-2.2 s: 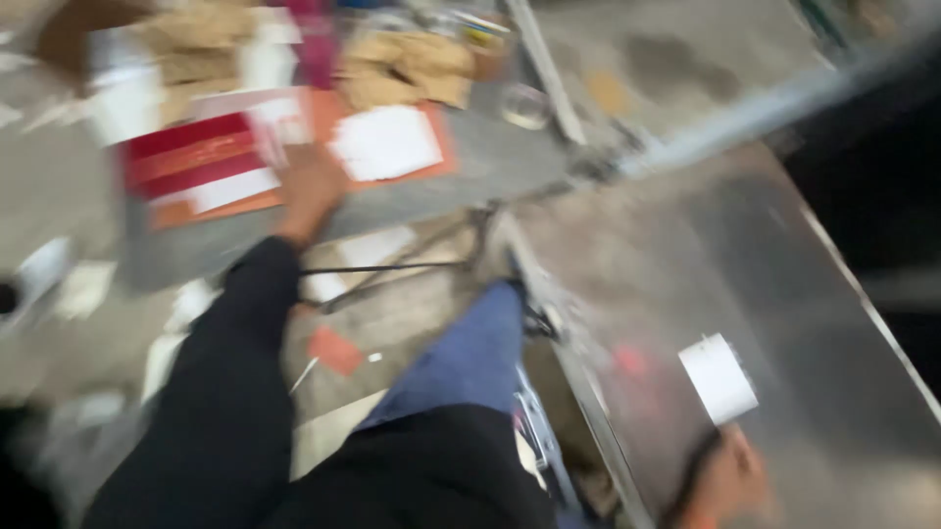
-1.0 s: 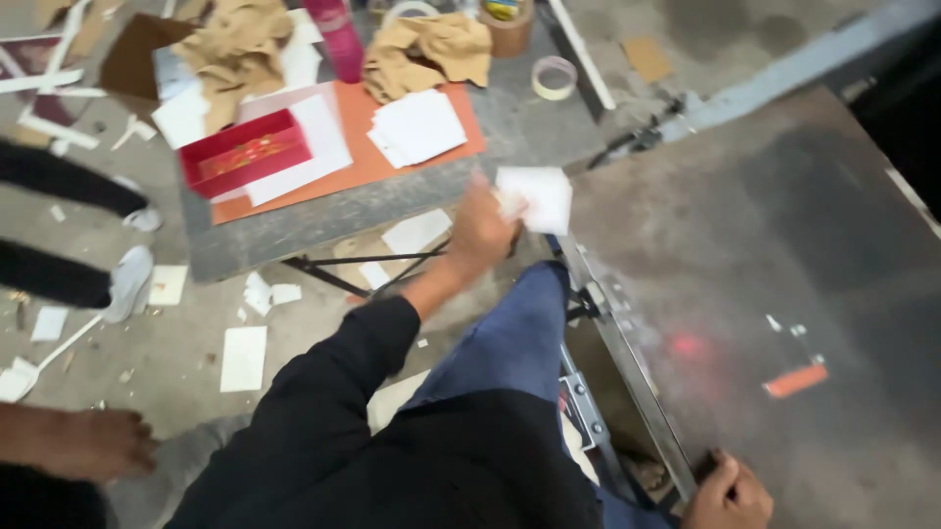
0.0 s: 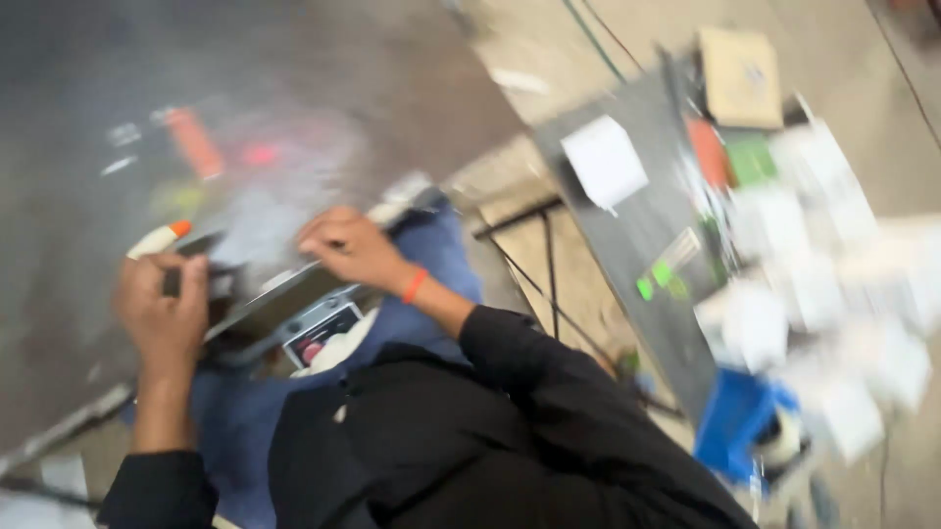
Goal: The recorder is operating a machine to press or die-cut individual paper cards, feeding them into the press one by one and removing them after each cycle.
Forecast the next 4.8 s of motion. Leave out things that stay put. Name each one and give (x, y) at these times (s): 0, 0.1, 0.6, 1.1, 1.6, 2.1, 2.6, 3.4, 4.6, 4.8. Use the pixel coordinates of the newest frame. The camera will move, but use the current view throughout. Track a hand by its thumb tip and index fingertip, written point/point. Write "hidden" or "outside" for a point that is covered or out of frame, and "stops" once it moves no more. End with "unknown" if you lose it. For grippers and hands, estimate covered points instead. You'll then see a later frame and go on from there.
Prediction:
white paper card: (604, 162) (604, 162) (604, 162) (567, 119) (579, 129) (590, 127) (592, 124) (277, 160) (159, 202) (172, 213)
left hand: (193, 256)/(183, 261) (224, 206)/(222, 211) (266, 195)/(268, 191) (250, 207)/(251, 202) (257, 207)/(258, 202) (355, 293)/(353, 301) (347, 319)/(322, 291) (343, 335)/(334, 313) (350, 334)/(343, 313) (355, 339)/(351, 330)
right hand: (317, 248)/(319, 248) (332, 268)/(330, 267) (379, 276)/(372, 282) (552, 133)/(570, 129) (580, 139)/(583, 138) (571, 147)/(579, 144) (571, 145)/(578, 140) (342, 189)/(299, 162) (209, 223)/(179, 201) (191, 205)/(156, 165)

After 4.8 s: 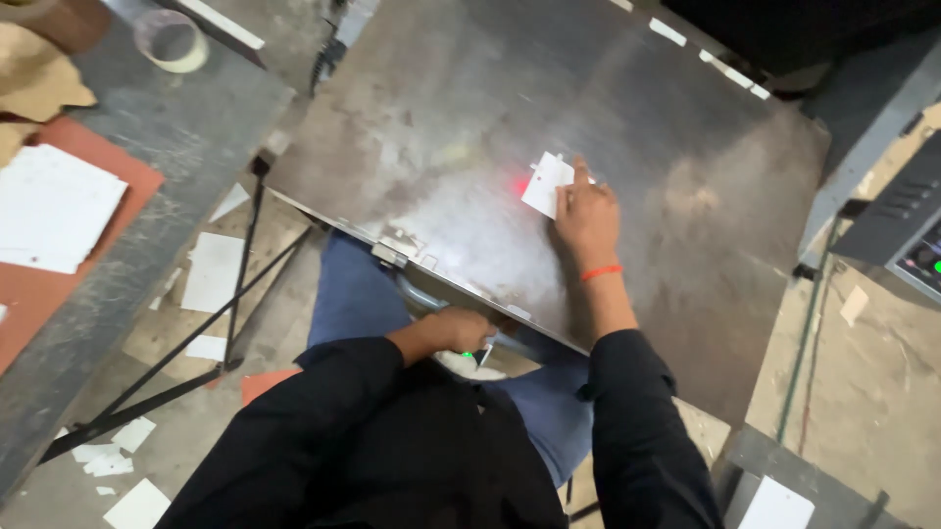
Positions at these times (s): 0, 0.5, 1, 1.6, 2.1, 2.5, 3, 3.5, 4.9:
white paper card: (551, 184) (631, 50) hidden hidden hidden (554, 205) outside hidden (40, 219)
white paper card: (775, 508) (775, 508) (780, 507) (767, 515) (867, 505) (578, 189) (568, 94) hidden (572, 147)
white paper card: hidden hidden hidden hidden outside outside outside outside (676, 231)
left hand: (481, 347)/(482, 339) (454, 330)/(449, 327) (454, 319)/(452, 315) (464, 311)/(462, 307) (512, 329)/(523, 323) (541, 275)/(558, 209) (18, 259)/(12, 240) (258, 234)/(260, 216) (581, 224)/(574, 183)
right hand: (560, 191)/(579, 159) (500, 329)/(501, 313) (804, 492)/(808, 506) (773, 510)/(771, 523) outside/(840, 518) (595, 240)/(596, 212) (563, 111)/(575, 105) (733, 422)/(749, 414) (666, 272)/(673, 250)

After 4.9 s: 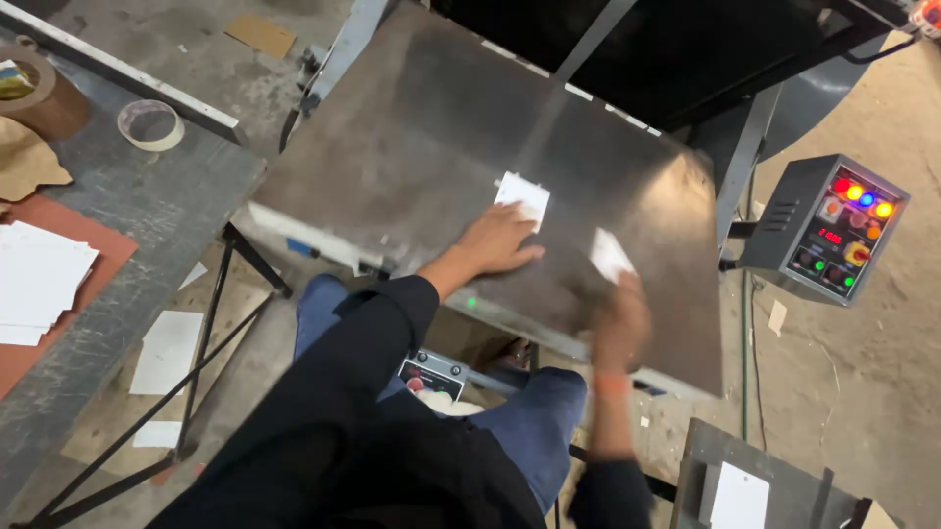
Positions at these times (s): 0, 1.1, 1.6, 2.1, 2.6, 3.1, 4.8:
white paper card: (522, 198) (29, 273) (29, 273) (29, 273) (29, 273) (29, 273) hidden
white paper card: (610, 256) hidden hidden hidden (528, 226) (94, 254) (49, 290)
white paper card: (740, 497) (740, 497) outside (749, 521) (582, 267) (521, 184) hidden
left hand: (536, 264)/(527, 231) (339, 331)/(343, 300) (413, 352)/(416, 332) (432, 355)/(435, 349) (521, 290)/(523, 252) (113, 281)/(107, 283) (469, 359)/(472, 356)
right hand: (613, 303)/(616, 283) (522, 387)/(521, 378) (711, 524)/outside outside (571, 304)/(574, 280) (517, 209)/(523, 203) unknown

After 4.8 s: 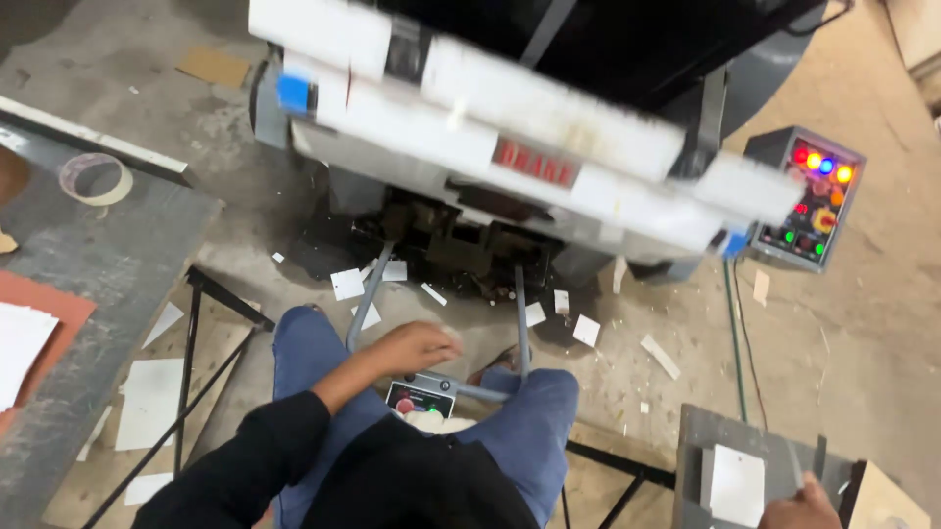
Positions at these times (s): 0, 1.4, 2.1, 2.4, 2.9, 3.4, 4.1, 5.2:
white paper card: hidden hidden hidden hidden (500, 185) (102, 295) (17, 340) (17, 340)
white paper card: (737, 485) (737, 485) (752, 481) (751, 493) (581, 236) (492, 178) hidden (549, 113)
white paper card: hidden hidden hidden hidden (750, 477) (750, 477) (750, 477) (562, 288)
left hand: (453, 351)/(457, 347) (204, 347)/(205, 324) (402, 368)/(399, 355) (408, 360)/(410, 350) (526, 237)/(518, 205) (133, 335)/(144, 318) (377, 356)/(377, 343) (500, 327)/(492, 322)

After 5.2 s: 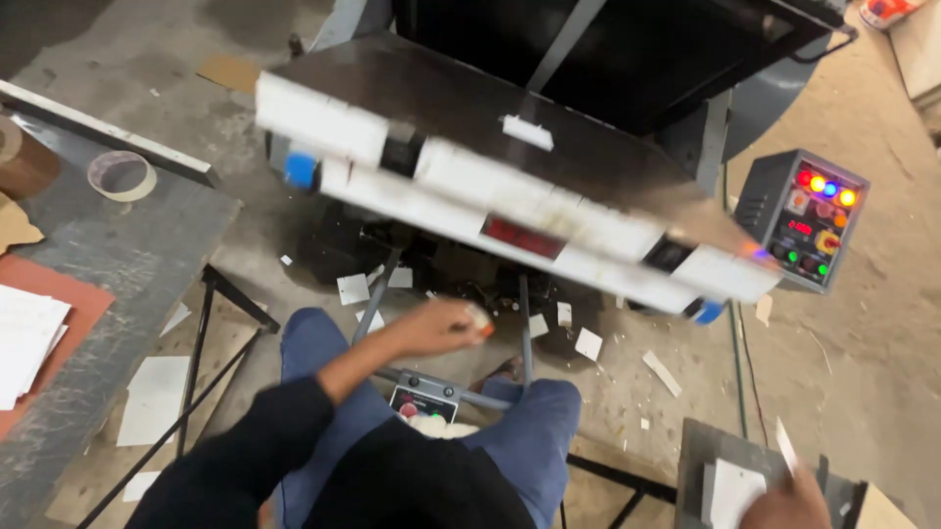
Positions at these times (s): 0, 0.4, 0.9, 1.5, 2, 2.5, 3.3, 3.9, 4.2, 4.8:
white paper card: (526, 132) (450, 266) outside outside outside outside outside hidden hidden hidden
white paper card: (535, 297) (476, 236) (481, 132) hidden hidden hidden (203, 291) (130, 319) (92, 334) (14, 364)
white paper card: (737, 494) (737, 494) (741, 498) (744, 501) (746, 503) (789, 423) (470, 198) hidden hidden hidden
white paper card: hidden hidden hidden hidden hidden (728, 481) (728, 481) (728, 481) (742, 487) (743, 519)
left hand: (477, 337)/(469, 332) (453, 343)/(460, 283) (14, 379)/(8, 358) (261, 336)/(264, 325) (407, 396)/(404, 390) (466, 324)/(480, 315) (229, 324)/(218, 310) (130, 353)/(137, 325) (381, 346)/(382, 328) (404, 352)/(409, 347)

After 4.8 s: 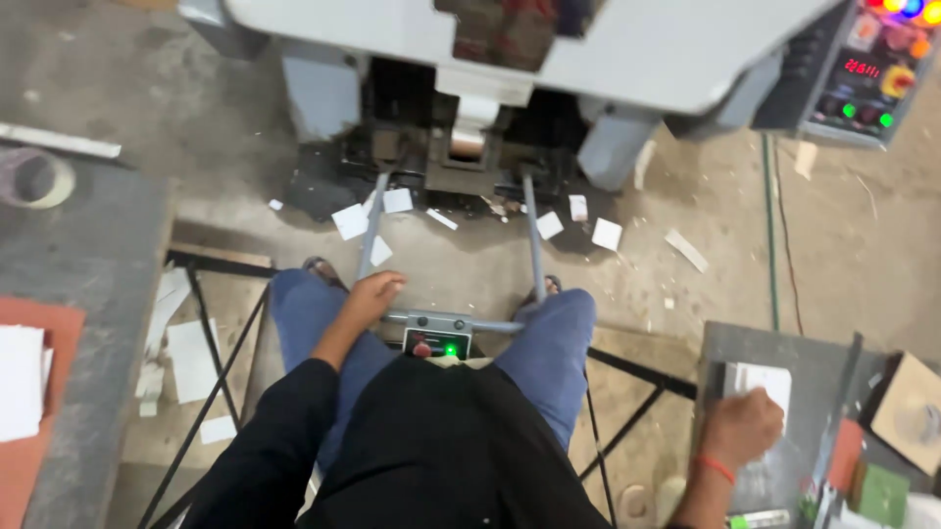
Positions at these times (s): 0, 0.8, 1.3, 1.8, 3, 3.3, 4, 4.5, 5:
white paper card: hidden (409, 231) outside hidden outside outside hidden hidden hidden
white paper card: (760, 389) (454, 155) (434, 22) hidden (464, 72) (439, 211) outside stops
white paper card: hidden (762, 380) (762, 380) (762, 380) (680, 189) (459, 154) hidden hidden hidden
white paper card: hidden hidden hidden hidden (743, 379) (743, 379) (743, 379) (768, 352) (811, 387)
left hand: (399, 286)/(403, 280) (436, 299)/(439, 241) (38, 420)/(24, 402) (375, 298)/(373, 281) (502, 167)/(507, 153) (453, 283)/(452, 229) (96, 374)/(77, 372) (404, 291)/(406, 278) (414, 274)/(413, 266)
right hand: (741, 400)/(740, 408) (470, 189)/(455, 170) (435, 42)/(431, 15) (591, 312)/(587, 311) (692, 239)/(694, 206) (479, 187)/(466, 162) (434, 95)/(426, 91) (748, 331)/(758, 337) (772, 384)/(777, 399)

